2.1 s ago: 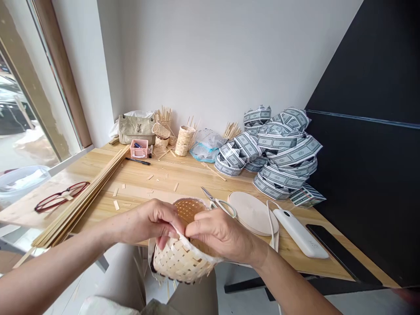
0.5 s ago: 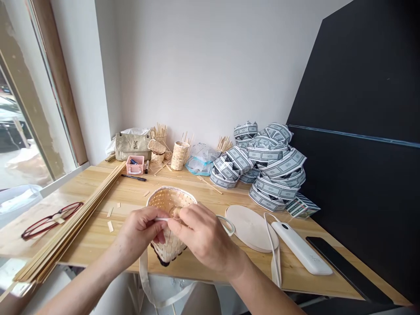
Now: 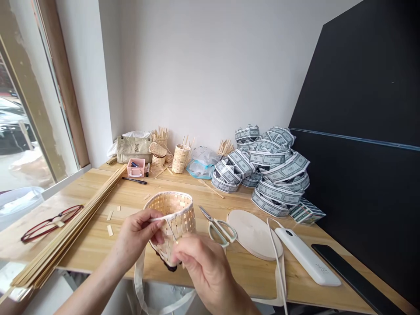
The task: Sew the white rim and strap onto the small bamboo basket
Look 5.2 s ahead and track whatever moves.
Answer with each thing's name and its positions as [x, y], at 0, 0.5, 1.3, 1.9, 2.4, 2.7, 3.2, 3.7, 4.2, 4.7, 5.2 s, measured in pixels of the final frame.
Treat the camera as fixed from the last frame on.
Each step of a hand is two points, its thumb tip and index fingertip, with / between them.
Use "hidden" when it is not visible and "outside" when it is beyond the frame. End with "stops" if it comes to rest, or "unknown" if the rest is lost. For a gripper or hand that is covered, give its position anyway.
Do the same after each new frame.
small woven bamboo basket: [172, 227] [171, 218] [177, 216] [163, 196] [172, 205] [168, 203] [172, 210] [166, 206] [170, 220] [178, 250] [180, 259]
white fabric strap: [139, 282] [135, 279] [139, 283] [151, 302] outside [158, 312] [159, 308] [143, 310] [144, 309] [136, 294] [144, 289]
sewing needle with dark thread: [173, 241] [198, 246] [172, 222] [178, 233] [184, 242] [185, 243] [182, 236] [185, 229] [188, 221] [216, 200] [221, 199]
left hand: [168, 219]/[166, 225] [164, 214]/[163, 219] [165, 219]/[166, 220] [165, 230]/[172, 226] [174, 243]/[182, 238] [167, 244]/[178, 234] [172, 251]/[184, 241] [156, 243]/[172, 237] [162, 260]/[176, 257] [171, 243]/[171, 252] [172, 243]/[166, 251]
right hand: [178, 253]/[166, 261] [212, 256]/[204, 249] [186, 242]/[171, 223] [188, 245]/[175, 239] [189, 243]/[180, 253] [188, 248]/[184, 238] [190, 247]/[179, 235] [198, 229]/[189, 225] [183, 217]/[186, 226] [217, 197]/[217, 200] [221, 203]/[221, 206]

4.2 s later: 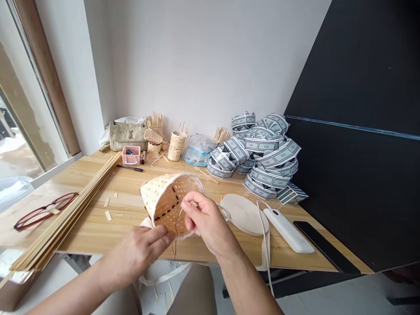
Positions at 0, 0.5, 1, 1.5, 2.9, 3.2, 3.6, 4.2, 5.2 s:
small woven bamboo basket: [169, 203] [178, 230] [180, 237] [181, 237] [171, 206] [179, 220] [185, 252] [180, 251] [169, 216]
white fabric strap: [148, 282] [140, 270] [147, 265] [152, 267] [151, 269] [148, 274] [149, 273] [145, 275] [141, 270]
sewing needle with dark thread: [187, 203] [215, 182] [219, 182] [233, 183] hidden hidden [178, 240] hidden hidden
left hand: [163, 239]/[175, 236] [171, 223]/[171, 231] [172, 224]/[166, 231] [167, 229]/[170, 231] [150, 242]/[165, 243] [161, 242]/[174, 247] [172, 242]/[176, 252] [178, 239]/[179, 250] [168, 217]/[168, 227]
right hand: [182, 200]/[185, 208] [216, 179]/[215, 182] [218, 185]/[218, 189] [235, 185]/[230, 189] [189, 233]/[191, 243] [190, 233]/[190, 244] [188, 237]/[180, 244] [177, 238]/[181, 250] [175, 217]/[171, 219]

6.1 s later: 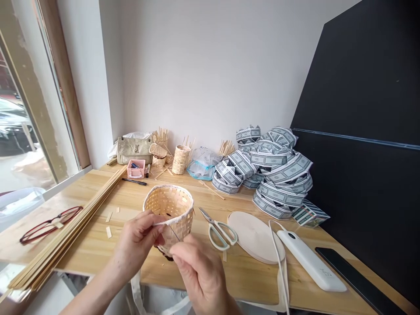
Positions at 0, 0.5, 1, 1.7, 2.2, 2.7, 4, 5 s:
small woven bamboo basket: [169, 219] [169, 218] [177, 218] [177, 216] [176, 215] [172, 215] [168, 209] [165, 215]
white fabric strap: [136, 289] [136, 282] [142, 287] [143, 287] [144, 287] [146, 289] [148, 313] outside
sewing needle with dark thread: [173, 243] [187, 249] [174, 227] [171, 225] [172, 226] [173, 227] [181, 240] [172, 240]
left hand: [163, 223]/[168, 228] [160, 217]/[161, 219] [165, 223]/[165, 226] [166, 225]/[168, 226] [166, 226]/[167, 227] [166, 227]/[168, 230] [170, 246]/[178, 240] [158, 261]/[173, 253]
right hand: [181, 256]/[169, 257] [192, 255]/[179, 248] [185, 235]/[171, 232] [186, 244]/[172, 227] [187, 244]/[172, 227] [186, 245]/[171, 226] [187, 243]/[180, 238] [176, 237]/[177, 248]

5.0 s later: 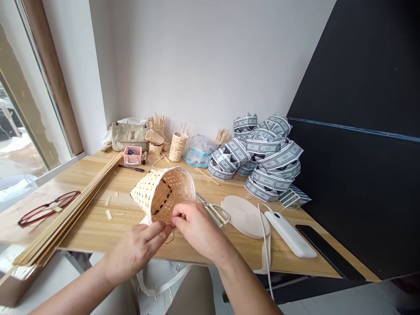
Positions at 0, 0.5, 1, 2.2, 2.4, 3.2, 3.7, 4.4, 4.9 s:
small woven bamboo basket: [165, 197] [171, 223] [172, 226] [176, 207] [176, 207] [179, 251] [182, 249] [176, 243] [174, 236]
white fabric strap: [144, 287] [138, 268] [137, 266] [150, 273] [150, 273] [139, 266] [144, 268] [141, 265] [144, 264]
sewing needle with dark thread: [172, 219] [192, 183] [213, 182] hidden hidden hidden [178, 231] hidden hidden
left hand: [159, 237]/[173, 230] [166, 223]/[166, 229] [167, 219]/[163, 228] [151, 246]/[163, 249] [150, 247]/[164, 250] [174, 236]/[177, 244] [174, 236]/[176, 247] [178, 231]/[173, 239] [177, 223]/[171, 229]
right hand: [176, 216]/[176, 225] [194, 186]/[193, 192] [214, 187]/[215, 190] [188, 237]/[185, 243] [188, 236]/[186, 243] [187, 232]/[180, 240] [181, 235]/[175, 244] [179, 235]/[178, 232] [179, 224]/[167, 216]

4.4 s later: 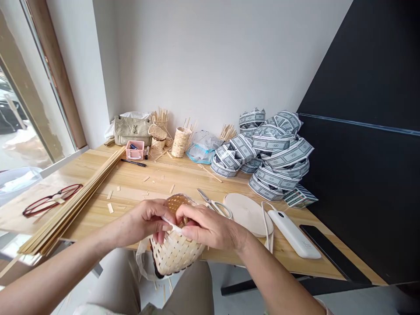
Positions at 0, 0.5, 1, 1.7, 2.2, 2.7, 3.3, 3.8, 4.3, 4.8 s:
small woven bamboo basket: [177, 239] [175, 232] [173, 211] [169, 191] [175, 193] [177, 191] [172, 189] [167, 185] [168, 187] [163, 181]
white fabric strap: [141, 259] [144, 258] [145, 257] [144, 247] [144, 254] [145, 256] [147, 258] [157, 272] [158, 276] [146, 267]
sewing needle with dark thread: hidden hidden hidden [183, 231] [174, 205] [172, 201] [172, 201] [175, 208] [175, 206] [171, 203]
left hand: [179, 227]/[174, 234] [178, 219]/[172, 225] [174, 203]/[168, 208] [163, 194]/[162, 201] [162, 197]/[163, 201] [164, 199]/[166, 202] [162, 203]/[167, 205] [167, 218]/[177, 214] [169, 219]/[180, 214] [161, 215]/[172, 209]
right hand: [180, 231]/[179, 228] [181, 219]/[168, 212] [175, 206]/[174, 210] [186, 242]/[176, 242] [186, 214]/[174, 208] [184, 214]/[173, 202] [186, 215]/[172, 204] [183, 215]/[174, 225] [187, 218]/[173, 207] [199, 210]/[185, 202]

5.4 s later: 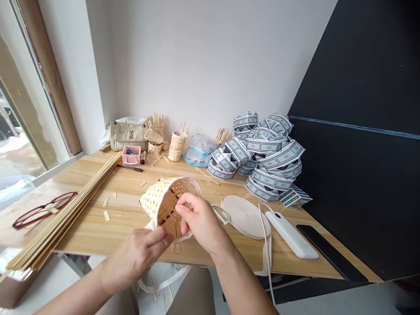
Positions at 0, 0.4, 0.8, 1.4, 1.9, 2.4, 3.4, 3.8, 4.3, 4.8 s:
small woven bamboo basket: [168, 206] [174, 223] [179, 227] [173, 229] [174, 225] [172, 228] [174, 230] [174, 231] [176, 230] [178, 222]
white fabric strap: [148, 288] [141, 275] [142, 273] [141, 275] [144, 279] [136, 259] [146, 255] [143, 253] [145, 264] [153, 273]
sewing needle with dark thread: [177, 198] [198, 185] [210, 184] [194, 212] hidden hidden hidden hidden hidden hidden
left hand: [160, 237]/[175, 239] [167, 226]/[170, 237] [169, 227]/[169, 235] [170, 225]/[168, 227] [163, 225]/[167, 213] [155, 221]/[154, 222] [170, 218]/[166, 220] [169, 217]/[169, 224] [159, 224]/[178, 235] [152, 241]/[171, 245]
right hand: [176, 206]/[178, 213] [198, 187]/[200, 194] [212, 188]/[213, 193] [185, 218]/[186, 216] [182, 221]/[181, 229] [186, 224]/[183, 231] [186, 228]/[186, 236] [186, 228]/[185, 235] [185, 232]/[184, 242] [183, 247]/[174, 244]

